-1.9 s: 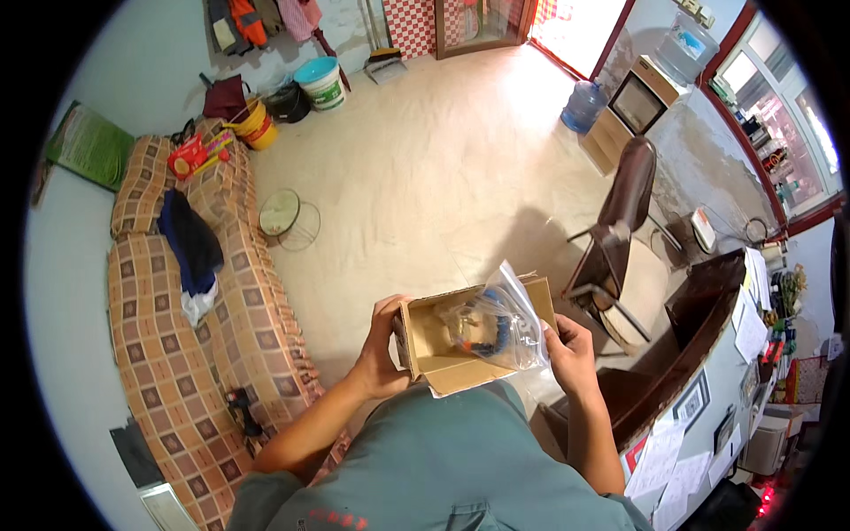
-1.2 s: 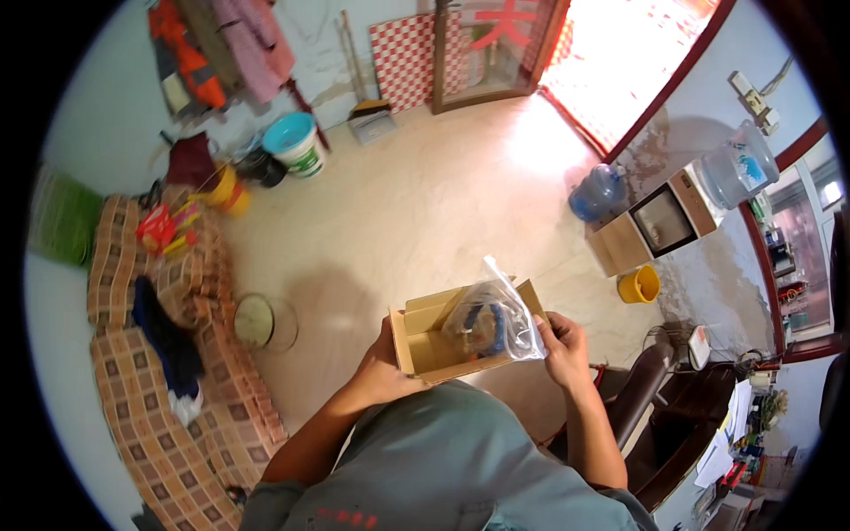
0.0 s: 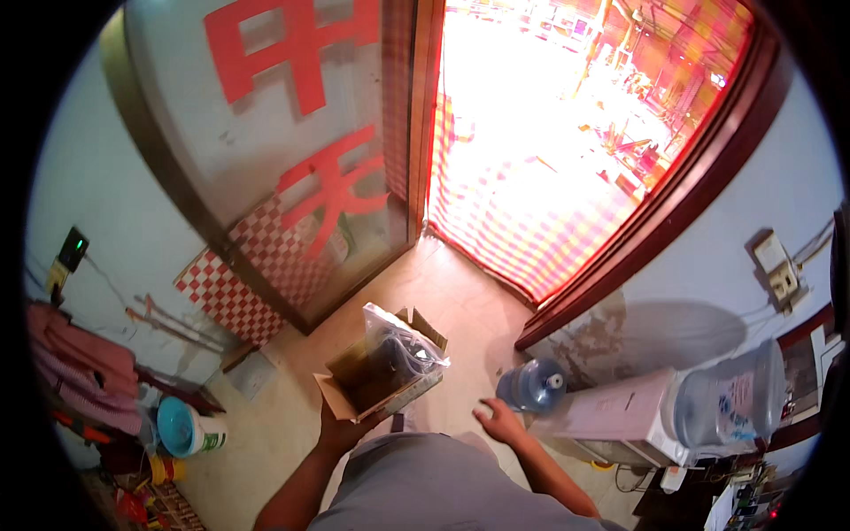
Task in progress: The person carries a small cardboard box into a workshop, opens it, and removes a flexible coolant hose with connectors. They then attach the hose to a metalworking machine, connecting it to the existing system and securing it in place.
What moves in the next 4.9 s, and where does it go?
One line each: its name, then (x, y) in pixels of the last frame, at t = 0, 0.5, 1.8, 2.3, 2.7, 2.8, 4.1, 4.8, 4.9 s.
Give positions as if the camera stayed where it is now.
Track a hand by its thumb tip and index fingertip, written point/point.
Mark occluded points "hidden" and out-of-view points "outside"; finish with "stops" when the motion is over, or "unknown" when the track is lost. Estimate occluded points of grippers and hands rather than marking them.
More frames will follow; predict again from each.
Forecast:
small cardboard box: (382, 368) (429, 210) (530, 71) (526, 50) (523, 40) (522, 41) (499, 18) (511, 20) (514, 19)
clear plastic zip bag: (405, 342) (449, 197) (537, 69) (533, 50) (530, 41) (528, 42) (500, 17) (515, 20) (517, 20)
blue flexible coolant hose with orange nozzle and valve: (398, 353) (446, 203) (535, 71) (531, 50) (529, 42) (526, 42) (500, 18) (514, 20) (516, 20)
pink and yellow checkered door curtain: (558, 146) (558, 146) (619, 164) hidden hidden hidden hidden hidden hidden
left hand: (385, 414)/(361, 379) (431, 237)/(416, 221) (526, 76)/(516, 65) (522, 54)/(516, 43) (522, 41)/(515, 38) (523, 42)/(517, 40) (502, 19)/(498, 19) (509, 20)/(506, 17) (511, 19)/(509, 16)
right hand: (475, 411)/(481, 401) (497, 255)/(506, 248) (563, 157)/(571, 168) (564, 114)/(568, 119) (545, 107)/(548, 115) (539, 110)/(542, 119) (527, 63)/(528, 66) (525, 51)/(525, 55) (524, 52)/(524, 56)

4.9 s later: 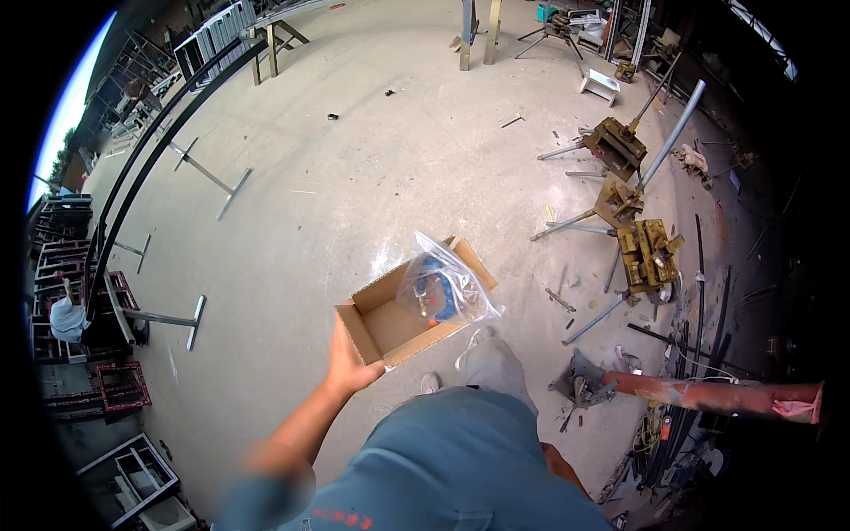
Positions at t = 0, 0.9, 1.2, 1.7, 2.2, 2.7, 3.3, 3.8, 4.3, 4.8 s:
small cardboard box: (412, 305) (503, 39) (520, 10) outside outside outside outside outside outside outside
clear plastic zip bag: (444, 284) (516, 36) (532, 10) outside outside outside outside outside outside outside
blue flexible coolant hose with orange nozzle and valve: (437, 293) (514, 38) (529, 11) outside outside outside outside outside outside outside
left hand: (389, 352)/(363, 303) (500, 48)/(486, 40) (517, 14)/(506, 9) outside outside outside outside outside outside outside
right hand: (526, 449)/(527, 447) (582, 192)/(587, 204) (558, 171)/(560, 183) (609, 65)/(610, 68) (581, 89)/(581, 93) (620, 64)/(622, 67) (641, 54)/(640, 53) (650, 45)/(648, 47) (639, 38)/(635, 39) (598, 0)/(596, 2)

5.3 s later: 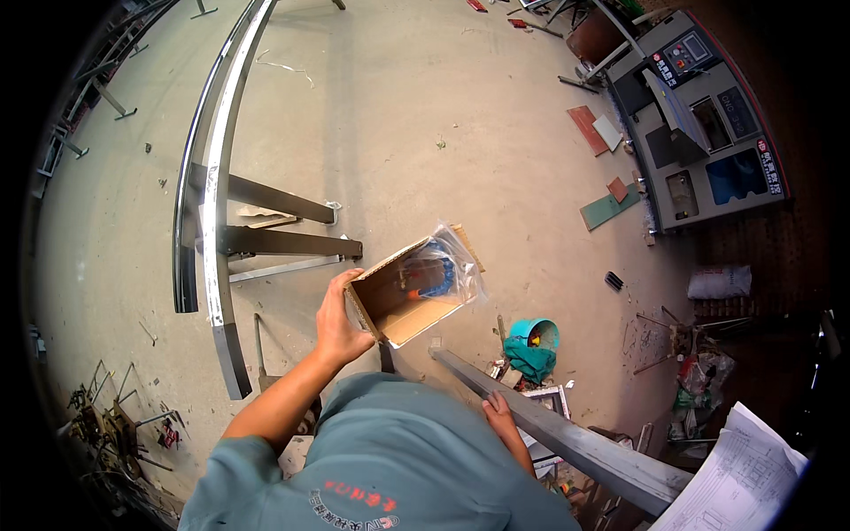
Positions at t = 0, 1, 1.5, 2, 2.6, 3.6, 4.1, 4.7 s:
small cardboard box: (410, 288) (632, 177) (669, 239) (702, 308) (722, 369) (713, 430) (707, 461) (695, 491)
clear plastic zip bag: (442, 269) (644, 193) (669, 256) (702, 320) (719, 382) (712, 440) (705, 468) (693, 497)
blue flexible coolant hose with orange nozzle and valve: (433, 276) (641, 191) hidden hidden (718, 379) hidden hidden hidden
left hand: (386, 321)/(358, 274) (612, 169)/(627, 148) (664, 224)/(674, 222) (700, 296)/(706, 294) (724, 358)/(725, 360) (715, 420)/(718, 421) (709, 454)/(710, 455) (697, 486)/(699, 484)
right hand: (483, 403)/(491, 391) (654, 220)/(655, 220) (668, 247)/(666, 266) (702, 317)/(697, 328) (716, 388)/(713, 388) (712, 445)/(710, 445) (705, 470)/(703, 470) (692, 499)/(691, 499)

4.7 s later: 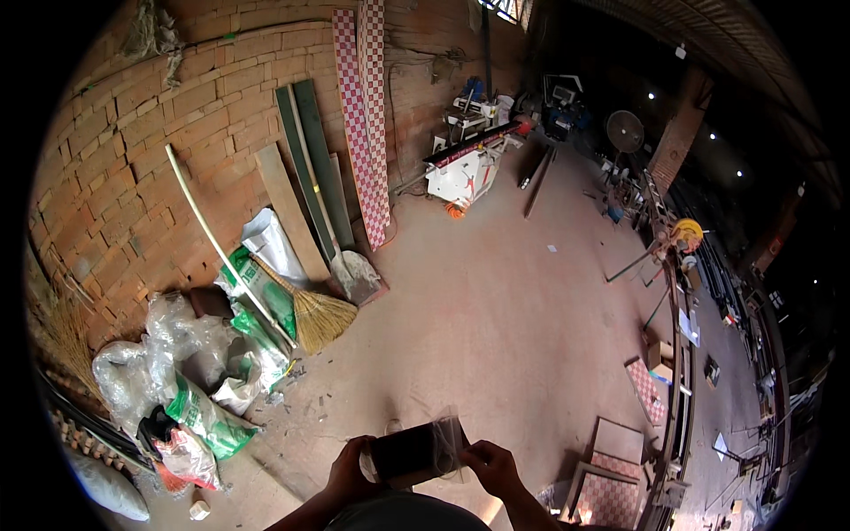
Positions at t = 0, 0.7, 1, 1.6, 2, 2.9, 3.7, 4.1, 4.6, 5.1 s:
small cardboard box: (414, 453) (502, 238) (497, 196) (518, 156) (515, 141) (472, 134) (475, 120) stops
clear plastic zip bag: (446, 442) (519, 244) (512, 198) (528, 161) (521, 142) (475, 129) stops
blue flexible coolant hose with orange nozzle and valve: hidden hidden hidden hidden (521, 142) (476, 129) hidden hidden hidden hidden
left hand: (396, 482)/(373, 441) (482, 250)/(480, 227) (487, 207)/(478, 191) (507, 162)/(505, 152) (509, 147)/(502, 139) (477, 141)/(466, 136) (477, 125)/(475, 128) stops
right hand: (464, 455)/(465, 454) (522, 253)/(522, 259) (517, 200)/(516, 204) (531, 165)/(532, 169) (524, 143)/(525, 146) (481, 126)/(483, 127) stops

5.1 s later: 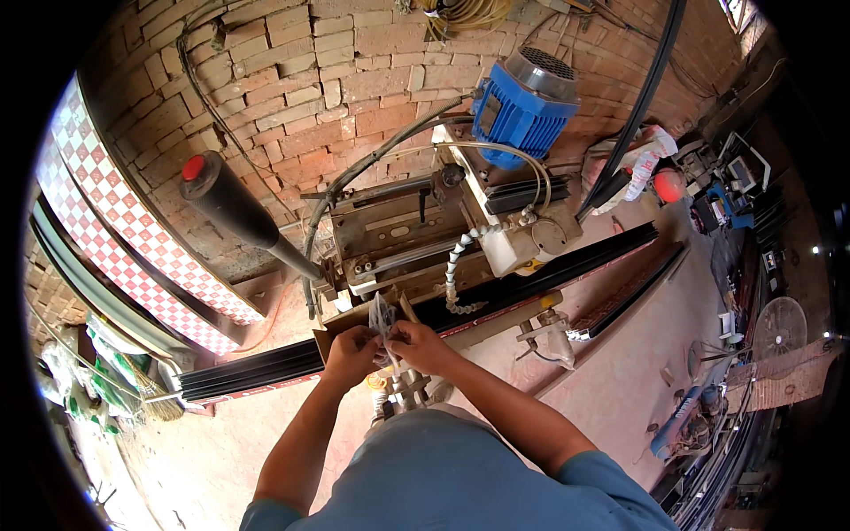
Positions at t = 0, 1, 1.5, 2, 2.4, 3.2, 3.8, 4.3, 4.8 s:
clear plastic zip bag: (382, 324) (384, 327) (386, 332) (383, 327) (390, 326) (401, 327) (402, 328) (391, 358) (372, 339)
blue flexible coolant hose with orange nozzle and valve: hidden hidden (388, 339) (388, 333) (400, 326) (420, 321) (515, 278) (506, 299) (500, 307)
coiled clear plastic tube: hidden hidden hidden hidden hidden (421, 313) (494, 264) (494, 283) (479, 291)
left hand: (379, 338)/(379, 338) (380, 344)/(379, 345) (366, 344)/(359, 342) (376, 349)/(369, 349) (388, 356)/(384, 353) (360, 335)/(356, 330) (338, 339)/(335, 331) (347, 349)/(344, 341) (352, 353)/(349, 343)
right hand: (388, 344)/(391, 345) (391, 349)/(398, 345) (411, 331)/(417, 327) (391, 341)/(400, 327) (390, 334)/(405, 325) (435, 310)/(424, 309) (576, 264)/(561, 289) (568, 285)/(555, 307) (557, 297)/(546, 320)

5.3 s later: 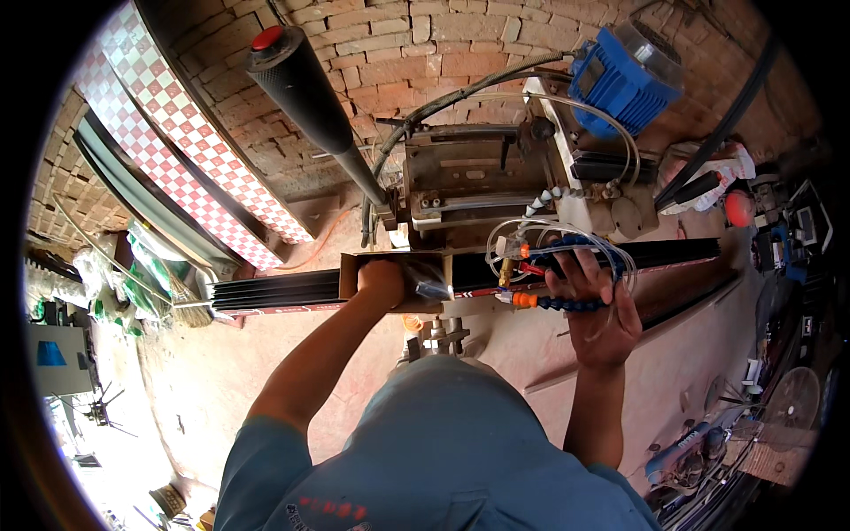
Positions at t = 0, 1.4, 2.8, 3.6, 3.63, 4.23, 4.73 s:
clear plastic zip bag: (426, 284) (398, 277) hidden hidden hidden hidden hidden
blue flexible coolant hose with orange nozzle and valve: (564, 275) (499, 299) (440, 297) (446, 256) (442, 255) (415, 233) (418, 251)
coiled clear plastic tube: (555, 252) (512, 276) (540, 274) (523, 239) (534, 236) (506, 379) (552, 306)
left hand: (403, 286)/(394, 279) (470, 302)/(467, 278) (455, 292)/(488, 329) (446, 288)/(458, 287) (443, 285)/(456, 286) (409, 258)/(440, 270) (407, 265)/(429, 291)
right hand: (625, 280)/(608, 302) (554, 272)/(527, 297) (475, 285)/(464, 287) (530, 271)/(507, 262) (535, 272)/(509, 263) (533, 339)/(525, 317) (579, 292)/(568, 280)

